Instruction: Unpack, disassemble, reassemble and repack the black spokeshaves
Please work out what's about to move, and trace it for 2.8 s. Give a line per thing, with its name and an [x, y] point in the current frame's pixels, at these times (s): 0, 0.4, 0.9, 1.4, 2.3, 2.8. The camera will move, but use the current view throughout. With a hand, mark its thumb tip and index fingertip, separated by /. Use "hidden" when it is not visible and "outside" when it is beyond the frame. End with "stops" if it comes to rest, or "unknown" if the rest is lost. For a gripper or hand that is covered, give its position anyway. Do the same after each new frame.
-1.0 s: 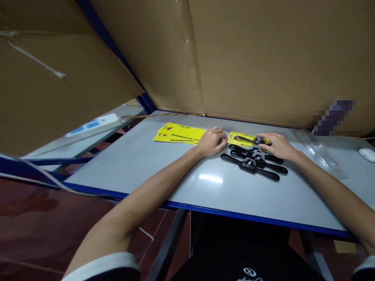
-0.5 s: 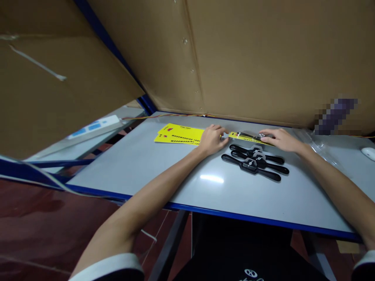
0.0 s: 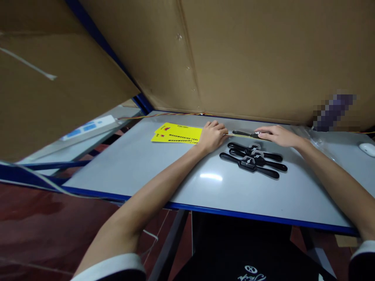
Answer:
left hand: [227, 135]/[226, 136] [225, 135]/[227, 135] [224, 132]/[226, 132] [224, 132]/[225, 131] [225, 134]/[225, 136] [221, 130]/[222, 129]

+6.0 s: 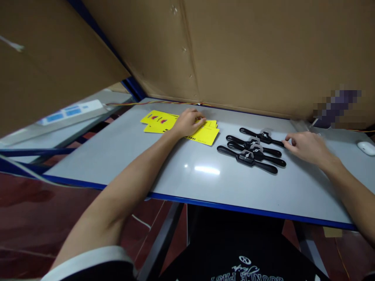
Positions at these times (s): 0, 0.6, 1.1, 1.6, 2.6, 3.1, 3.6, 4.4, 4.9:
stack of yellow cards: [173, 129] [173, 129] [175, 127] [176, 129] [175, 121] [175, 123] [176, 123] [180, 123] [180, 123]
black spokeshave: [264, 137] [264, 137] [264, 137] [264, 137] [264, 137] [264, 137] [262, 136] [260, 134] [255, 134]
black spokeshave: [257, 154] [257, 154] [257, 154] [257, 154] [257, 154] [257, 154] [257, 154] [257, 146] [258, 147]
left hand: [206, 119]/[205, 121] [210, 122]/[210, 121] [217, 129]/[220, 121] [203, 119]/[203, 114] [213, 136]/[213, 122] [220, 137]/[219, 124] [220, 137]/[219, 129] [246, 164]/[252, 142] [246, 163]/[251, 142]
right hand: [284, 142]/[287, 146] [286, 144]/[296, 151] [284, 139]/[286, 147] [286, 137]/[283, 141] [283, 141]/[278, 134] [270, 153]/[270, 147] [264, 160]/[264, 148] [267, 146]/[265, 142] [267, 149]/[259, 143]

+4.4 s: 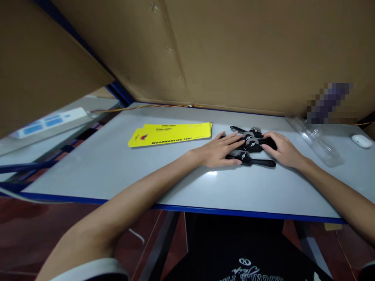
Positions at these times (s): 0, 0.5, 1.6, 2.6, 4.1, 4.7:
black spokeshave: [254, 133] [249, 134] [250, 125] stops
black spokeshave: [250, 139] [250, 140] [251, 131] stops
black spokeshave: [252, 146] [253, 146] [252, 138] [251, 136] [254, 138] [254, 138]
black spokeshave: [241, 158] [242, 157] [252, 146] [250, 146] [252, 156] [254, 158]
left hand: [241, 164]/[247, 141] [242, 164]/[246, 141] [242, 130]/[243, 129] [241, 134]/[242, 124] [247, 158]/[252, 154] [252, 155]/[252, 155]
right hand: [263, 145]/[260, 141] [262, 148]/[254, 143] [263, 146]/[256, 137] [261, 149]/[255, 138] [256, 161]/[258, 155] [256, 163]/[266, 161]

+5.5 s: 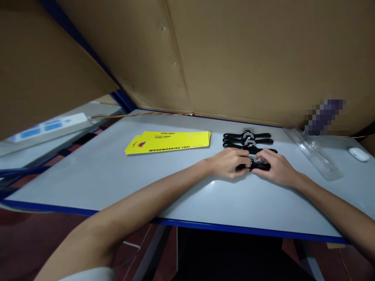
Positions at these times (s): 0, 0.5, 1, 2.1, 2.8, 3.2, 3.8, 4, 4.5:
small metal blade: hidden hidden hidden hidden hidden hidden [255, 160] [256, 159] [286, 150]
left hand: [246, 169]/[244, 170] [247, 167]/[251, 162] [250, 171]/[252, 162] [249, 165]/[248, 162] [248, 167]/[253, 161] [249, 164]/[249, 162] stops
right hand: [253, 169]/[258, 164] [254, 168]/[257, 161] [254, 168]/[258, 161] [256, 165]/[255, 162] [255, 165]/[252, 161] [254, 164]/[245, 155] [255, 160]/[250, 157] [257, 158]/[255, 156] [287, 145]/[280, 142]

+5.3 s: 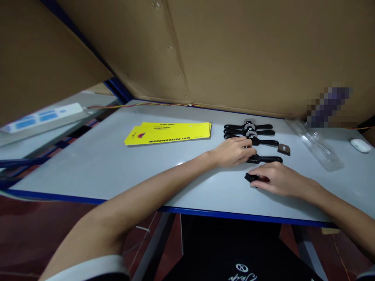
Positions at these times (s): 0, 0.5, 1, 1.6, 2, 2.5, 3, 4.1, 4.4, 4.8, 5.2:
black spokeshave: [254, 140] [254, 140] [254, 140] [254, 140] [254, 140] [254, 140] [249, 140] [257, 155] [257, 154] [256, 153] [255, 156]
black spokeshave: [253, 158] [252, 158] [251, 157] [252, 160] [251, 157] [251, 157] [249, 155] [251, 168] stops
small black cap iron: [252, 178] [272, 159] [287, 131] [280, 138] stops
small silver screws: hidden hidden hidden [264, 165] [282, 141] [292, 140] stops
left hand: [250, 154]/[251, 154] [250, 152]/[251, 154] [248, 149]/[249, 152] [258, 163]/[258, 163] [247, 138]/[239, 145] [243, 138]/[234, 143] [242, 144]/[243, 141] [255, 154]/[246, 157] [255, 153]/[245, 158] [251, 156]/[253, 151] [252, 163]/[252, 153]
right hand: [251, 184]/[249, 184] [264, 162]/[268, 163] [286, 135]/[280, 127] [255, 167]/[259, 169] [279, 144]/[280, 149] [286, 139]/[284, 140] [256, 157]/[252, 147] [260, 157]/[260, 154] [259, 156]/[260, 156] [257, 157]/[261, 154] [261, 157]/[261, 152]

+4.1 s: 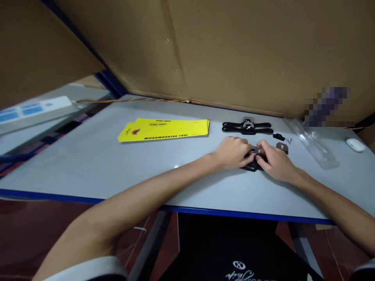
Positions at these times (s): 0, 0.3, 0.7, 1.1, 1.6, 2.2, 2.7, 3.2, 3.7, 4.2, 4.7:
left hand: [254, 152]/[245, 155] [253, 151]/[244, 157] [249, 154]/[251, 149] [250, 162]/[250, 152] [251, 160]/[252, 151] [250, 160]/[249, 154] [251, 159]/[250, 152] [249, 162]/[251, 157] [250, 157]/[252, 151] [250, 155]/[251, 155] [245, 152]/[255, 149]

